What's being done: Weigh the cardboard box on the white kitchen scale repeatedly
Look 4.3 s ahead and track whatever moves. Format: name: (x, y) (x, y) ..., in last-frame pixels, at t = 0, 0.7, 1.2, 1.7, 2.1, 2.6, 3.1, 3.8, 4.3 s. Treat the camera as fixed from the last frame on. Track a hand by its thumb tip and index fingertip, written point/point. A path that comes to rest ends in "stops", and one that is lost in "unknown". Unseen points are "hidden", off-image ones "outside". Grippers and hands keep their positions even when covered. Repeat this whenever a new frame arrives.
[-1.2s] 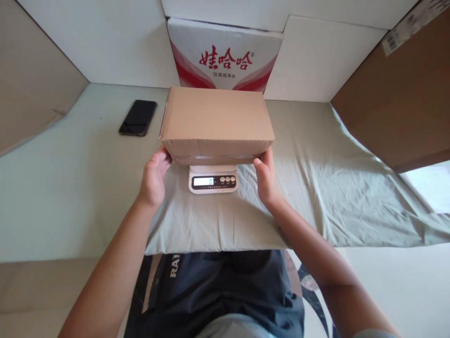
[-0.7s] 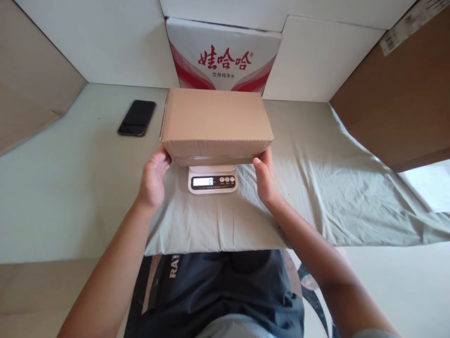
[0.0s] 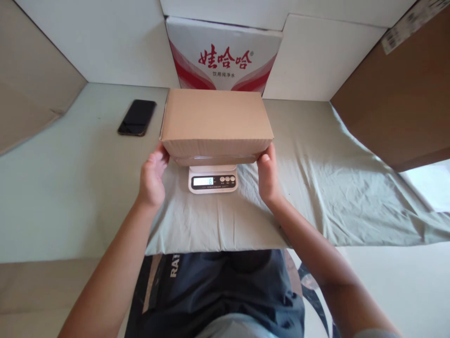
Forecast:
left hand: (147, 151)/(173, 142) (133, 145)/(152, 127) (138, 144)/(155, 127) (140, 144)/(159, 127) (139, 143)/(160, 127) (137, 142)/(162, 126) (138, 142)/(160, 125) (137, 142)/(162, 127) (139, 142)/(164, 127)
right hand: (263, 154)/(256, 132) (279, 143)/(268, 131) (271, 144)/(262, 134) stops

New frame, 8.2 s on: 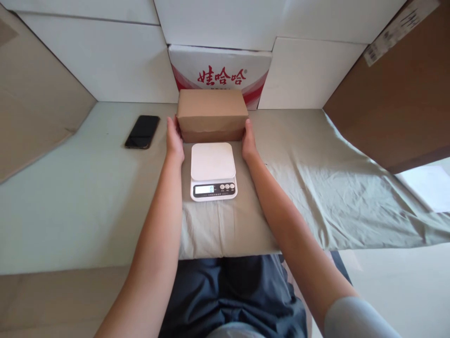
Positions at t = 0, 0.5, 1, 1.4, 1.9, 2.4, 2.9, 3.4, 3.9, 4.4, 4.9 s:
small brown cardboard box: (212, 115) (213, 115) (207, 107) (216, 138) (214, 140) stops
left hand: (166, 113)/(184, 113) (167, 114)/(188, 115) (146, 124)/(175, 122) (154, 162)/(182, 157) (154, 164)/(179, 156) (155, 164)/(181, 156) (155, 164)/(182, 155) (155, 163)/(182, 155) (145, 162)/(174, 146) (134, 166)/(171, 146) (135, 165)/(173, 149)

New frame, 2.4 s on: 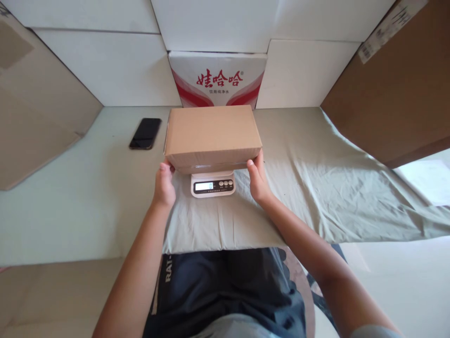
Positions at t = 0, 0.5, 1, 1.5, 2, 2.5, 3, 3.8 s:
left hand: (157, 161)/(182, 155) (158, 161)/(183, 154) (157, 161)/(182, 154) (148, 160)/(175, 145) (138, 164)/(172, 145) (139, 163)/(174, 149) (145, 162)/(175, 148) (144, 164)/(175, 148)
right hand: (247, 158)/(248, 133) (247, 159)/(247, 135) (247, 159)/(247, 135) (263, 155)/(262, 135) (264, 152)/(260, 137) (263, 150)/(255, 137) stops

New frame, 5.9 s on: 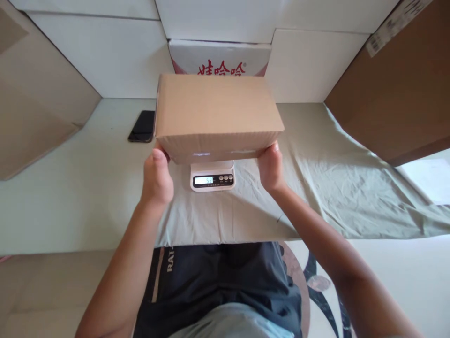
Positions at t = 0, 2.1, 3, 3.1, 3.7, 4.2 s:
small brown cardboard box: (218, 118) (212, 110) (208, 102) (207, 96) (214, 132) (214, 134)
left hand: (151, 149)/(181, 140) (162, 110)/(191, 114) (152, 101)/(187, 104) (141, 99)/(186, 102) (131, 152)/(187, 135) (131, 152)/(189, 135)

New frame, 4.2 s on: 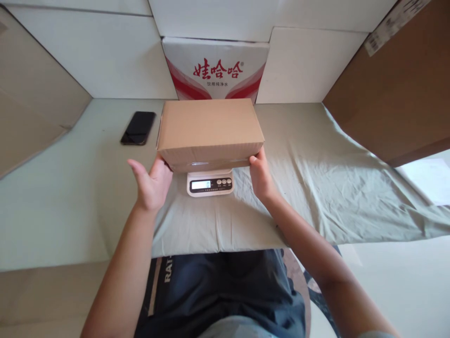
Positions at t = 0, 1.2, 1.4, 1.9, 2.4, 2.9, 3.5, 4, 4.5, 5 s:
left hand: (118, 158)/(183, 138) (119, 158)/(181, 138) (116, 159)/(180, 140) (108, 159)/(172, 135) (114, 160)/(172, 134) (115, 161)/(173, 136) (120, 165)/(176, 141) (122, 165)/(176, 142) (128, 159)/(176, 137) (121, 166)/(175, 140)

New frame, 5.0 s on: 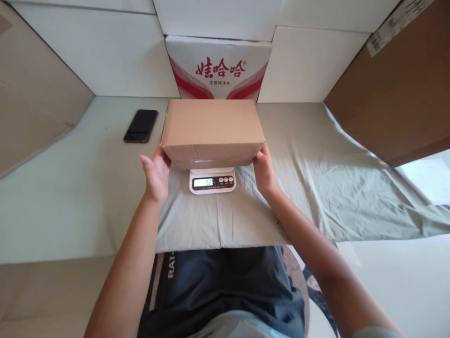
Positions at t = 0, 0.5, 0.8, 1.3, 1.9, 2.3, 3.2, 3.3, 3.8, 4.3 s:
left hand: (127, 163)/(178, 138) (127, 161)/(179, 138) (128, 163)/(178, 138) (128, 162)/(179, 139) (130, 162)/(179, 139) (131, 162)/(181, 140) (134, 159)/(181, 142) (134, 159)/(182, 142) (132, 160)/(182, 142) (147, 155)/(183, 140)

